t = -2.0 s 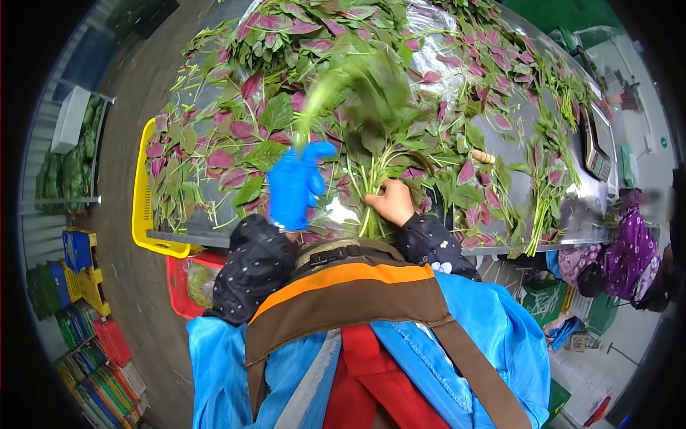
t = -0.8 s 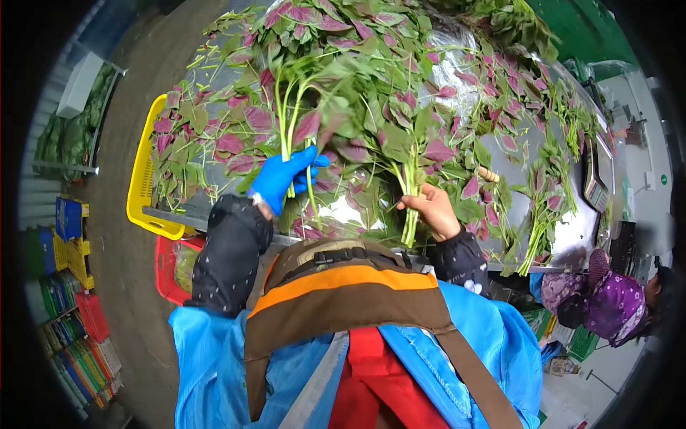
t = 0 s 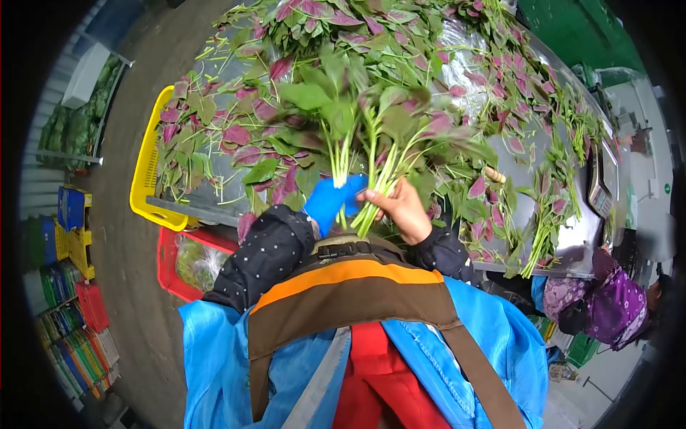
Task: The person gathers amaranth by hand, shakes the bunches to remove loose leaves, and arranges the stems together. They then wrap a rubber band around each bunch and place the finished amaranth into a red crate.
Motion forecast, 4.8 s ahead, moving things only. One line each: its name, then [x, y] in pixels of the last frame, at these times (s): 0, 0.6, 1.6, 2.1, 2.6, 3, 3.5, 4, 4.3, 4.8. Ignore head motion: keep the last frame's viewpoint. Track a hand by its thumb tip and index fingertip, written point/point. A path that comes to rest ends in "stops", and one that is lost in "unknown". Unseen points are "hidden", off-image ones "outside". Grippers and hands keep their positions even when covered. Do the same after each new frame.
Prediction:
green-leaved amaranth bunch: [367, 145] [355, 158] [346, 149] [345, 151] [343, 147] [343, 147] [337, 149] [335, 138] [381, 148] [409, 124]
left hand: [355, 179]/[361, 183] [372, 209]/[377, 198] [363, 222]/[364, 195] [361, 222]/[364, 201] [364, 223]/[365, 197] [363, 222]/[359, 193] [363, 219]/[361, 201] [363, 225]/[369, 209] [400, 252]/[407, 242] [384, 236]/[390, 229]
right hand: [374, 189]/[376, 183] [381, 200]/[390, 207] [368, 187]/[376, 186] [361, 177]/[367, 168] [377, 187]/[382, 186] [364, 194]/[365, 193] [367, 174]/[369, 170] [366, 191]/[374, 181] [377, 216]/[380, 214] [378, 209]/[385, 203]

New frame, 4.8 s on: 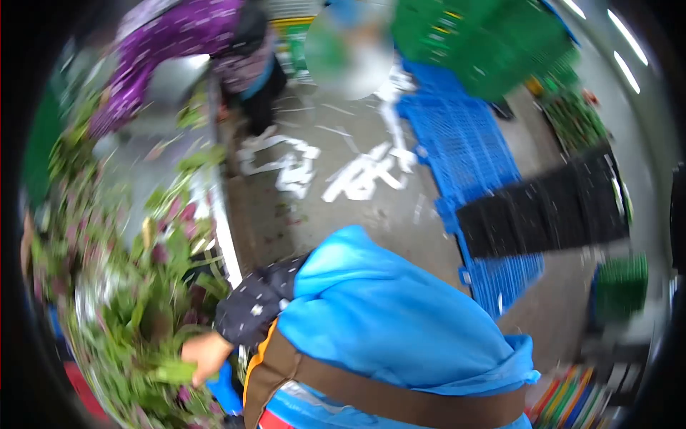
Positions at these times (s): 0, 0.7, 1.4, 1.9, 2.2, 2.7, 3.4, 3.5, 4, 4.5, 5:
green-leaved amaranth bunch: [155, 359] [84, 164] [67, 164] [149, 145] stops
purple-green amaranth bunch: hidden hidden hidden [143, 411] [143, 411] [143, 411] [143, 411] [141, 410] [144, 415] [139, 420] outside
left hand: [226, 349]/[221, 341] [215, 378]/[212, 374] [217, 381]/[217, 379] [213, 396]/[213, 394] outside outside outside [128, 423]/[137, 426] [132, 423]/[137, 422] [131, 425]/[133, 425] outside
right hand: [203, 388]/[201, 375] [90, 166]/[95, 165] [98, 146]/[105, 144] [180, 142]/[183, 140] [179, 129]/[180, 120] [119, 272]/[117, 270] [118, 419]/[116, 411] [124, 419]/[122, 411] outside [131, 424]/[129, 425] outside

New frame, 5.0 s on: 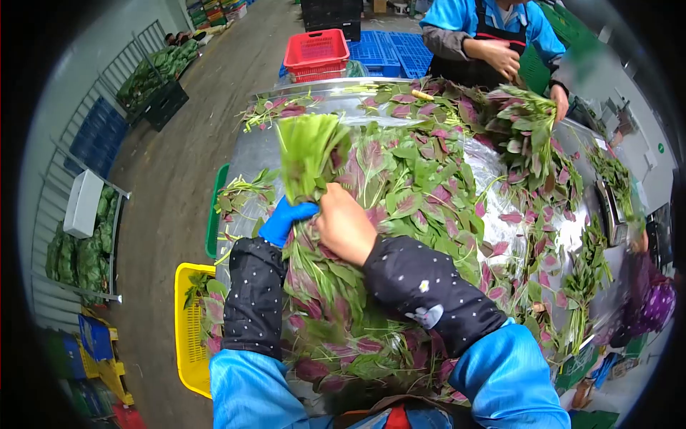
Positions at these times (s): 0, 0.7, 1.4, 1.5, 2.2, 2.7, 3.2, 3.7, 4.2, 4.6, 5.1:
purple-green amaranth bunch: [313, 214] [274, 265] [262, 310] [267, 326] [397, 400] [353, 392] [386, 380] [382, 382] [385, 379] [464, 348] [412, 383]
left hand: [309, 210]/[311, 185] [272, 268]/[280, 250] [263, 311]/[272, 283] [270, 335]/[280, 301] outside/[434, 413] [389, 425]/[396, 410] [383, 424]/[392, 418] [383, 426]/[392, 419] [385, 424]/[387, 415] [315, 428]/[314, 424] outside/[408, 427]
right hand: [326, 214]/[328, 200] [283, 307]/[267, 270] [283, 319]/[270, 281] [316, 331]/[294, 312] outside outside [404, 419]/[399, 415] [400, 425]/[393, 417] [408, 425]/[402, 419] [444, 428]/[439, 422] outside

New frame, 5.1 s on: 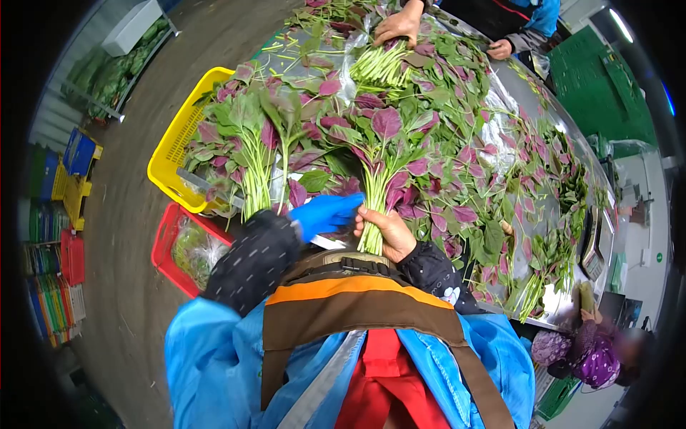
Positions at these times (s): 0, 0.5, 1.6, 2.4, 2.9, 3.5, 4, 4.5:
purple-green amaranth bunch: [381, 172] [411, 158] [413, 218] [422, 214] [447, 219] [465, 225] [475, 227] [471, 223]
left hand: [356, 202]/[358, 209] [378, 166]/[376, 164] [390, 195]/[395, 182] [381, 157]/[376, 157] [406, 184]/[395, 183] [443, 213]/[436, 196] [343, 121]/[349, 96] [446, 205]/[434, 174]
right hand: [362, 211]/[360, 213] [437, 248]/[422, 194] [442, 234]/[443, 184] [453, 239]/[446, 184] [451, 246]/[449, 218] [467, 258]/[457, 233] [477, 276]/[459, 256] [480, 282]/[458, 266]

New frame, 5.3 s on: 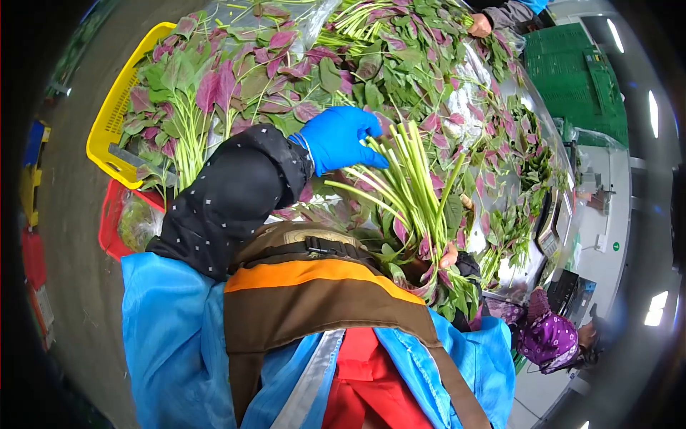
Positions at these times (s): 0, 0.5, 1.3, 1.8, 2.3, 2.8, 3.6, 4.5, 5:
purple-green amaranth bunch: [423, 209] [426, 260] [366, 146] [366, 140] [360, 141] [347, 137] [362, 141] [358, 136] [317, 101]
left hand: [373, 141]/[373, 130] [447, 229]/[485, 178] [359, 211]/[361, 203] [353, 211]/[361, 200] [350, 208]/[355, 190] [342, 202]/[349, 190] [344, 205]/[346, 194] [337, 194]/[341, 194] [328, 165]/[333, 155]
right hand: [435, 268]/[411, 247] [434, 268]/[403, 241] [436, 178]/[439, 162] [353, 191]/[356, 192] [378, 199]/[387, 195] [432, 198]/[433, 195] [353, 185]/[346, 180] [374, 177]/[368, 178] [496, 203]/[494, 194]

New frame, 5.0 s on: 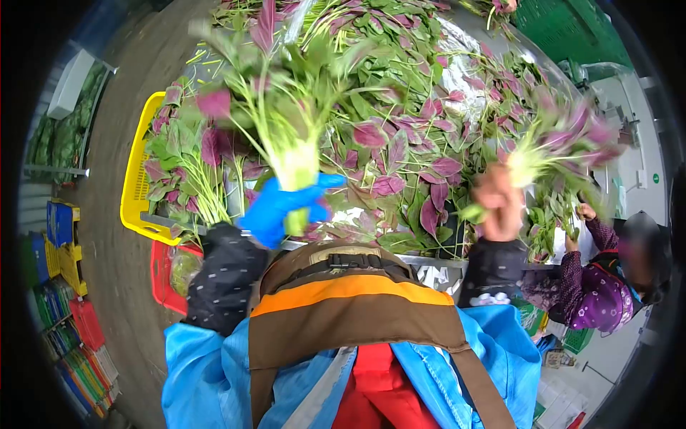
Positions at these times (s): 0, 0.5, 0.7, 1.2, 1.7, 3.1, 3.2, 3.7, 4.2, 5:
purple-green amaranth bunch: [289, 134] [351, 168] [352, 169] [350, 169] [324, 173] [484, 141] [493, 146] [366, 155] [370, 159] [419, 151]
left hand: [317, 190]/[326, 177] [350, 214]/[353, 204] [351, 216]/[354, 207] [352, 212]/[354, 204] [353, 217]/[352, 208] [263, 189]/[277, 180] [257, 174]/[275, 163] [361, 206]/[362, 201] [362, 198]/[356, 197] [344, 200]/[350, 203]
right hand: [505, 175]/[501, 166] [364, 197]/[361, 193] [362, 196]/[360, 190] [363, 200]/[367, 195] [411, 179]/[411, 182] [473, 179]/[469, 155] [461, 179]/[460, 152] [371, 200]/[370, 186] [381, 191]/[379, 185] [409, 209]/[412, 194]

